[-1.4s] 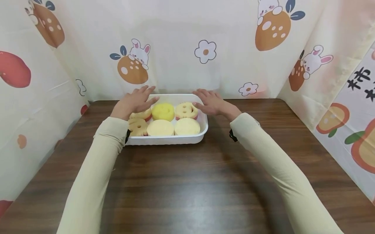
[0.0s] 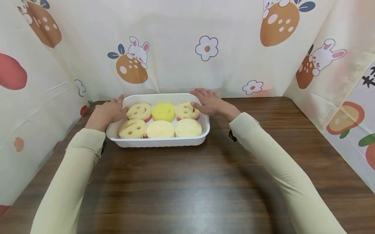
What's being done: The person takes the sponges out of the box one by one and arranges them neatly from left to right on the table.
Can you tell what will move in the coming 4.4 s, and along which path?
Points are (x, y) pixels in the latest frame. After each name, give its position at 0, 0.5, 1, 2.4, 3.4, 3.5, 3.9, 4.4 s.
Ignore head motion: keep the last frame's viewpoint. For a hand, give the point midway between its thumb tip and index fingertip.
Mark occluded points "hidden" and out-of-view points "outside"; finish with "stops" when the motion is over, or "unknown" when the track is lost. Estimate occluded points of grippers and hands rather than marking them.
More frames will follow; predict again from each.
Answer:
left hand: (124, 102) (118, 109) (118, 113) stops
right hand: (190, 98) (191, 98) (189, 100) (186, 105) (182, 108) stops

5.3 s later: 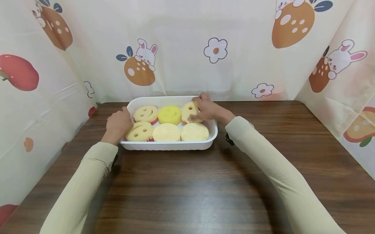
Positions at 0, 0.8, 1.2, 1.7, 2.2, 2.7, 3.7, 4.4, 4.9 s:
yellow and pink smiley sponge: (192, 112) (193, 112) (193, 111) (193, 110) (197, 104) (206, 98) (223, 95) (232, 101) (233, 105)
right hand: (191, 109) (193, 102) (194, 102) (195, 100) (200, 93) (209, 87) (231, 83) (240, 89) (240, 95)

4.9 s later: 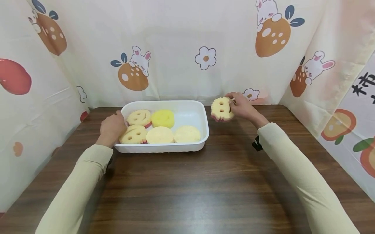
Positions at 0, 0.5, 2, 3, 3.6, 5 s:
yellow and pink smiley sponge: (223, 109) (222, 112) (219, 118) stops
right hand: (228, 99) (227, 103) (225, 110) (223, 112) (223, 111) (218, 107)

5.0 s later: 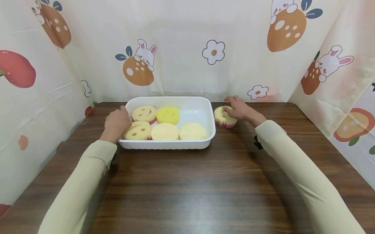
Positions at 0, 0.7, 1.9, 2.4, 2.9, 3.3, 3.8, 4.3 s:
right hand: (225, 104) (221, 100) (215, 97) (211, 97) (208, 98) (205, 99) (201, 100) (198, 101)

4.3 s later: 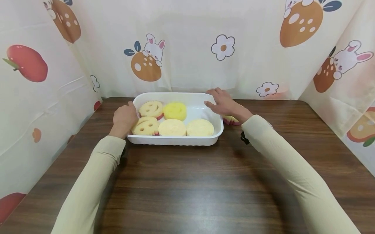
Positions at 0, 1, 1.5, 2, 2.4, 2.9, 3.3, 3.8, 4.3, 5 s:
right hand: (206, 98) (202, 97) (200, 96) (198, 98) (196, 98) (194, 99) (193, 102) (193, 104) (191, 107) (191, 113)

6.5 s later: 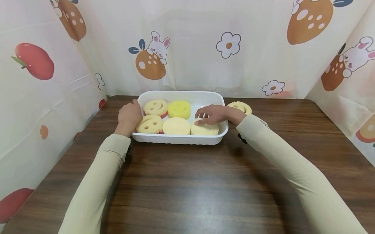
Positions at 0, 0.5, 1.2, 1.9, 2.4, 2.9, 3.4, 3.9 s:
plain pale yellow round sponge: (205, 127) (205, 127) (205, 127) (205, 126) (205, 126) (205, 122) (206, 117) (207, 110)
right hand: (196, 122) (197, 124) (196, 122) (197, 120) (197, 117) (199, 110) (202, 104) (207, 96)

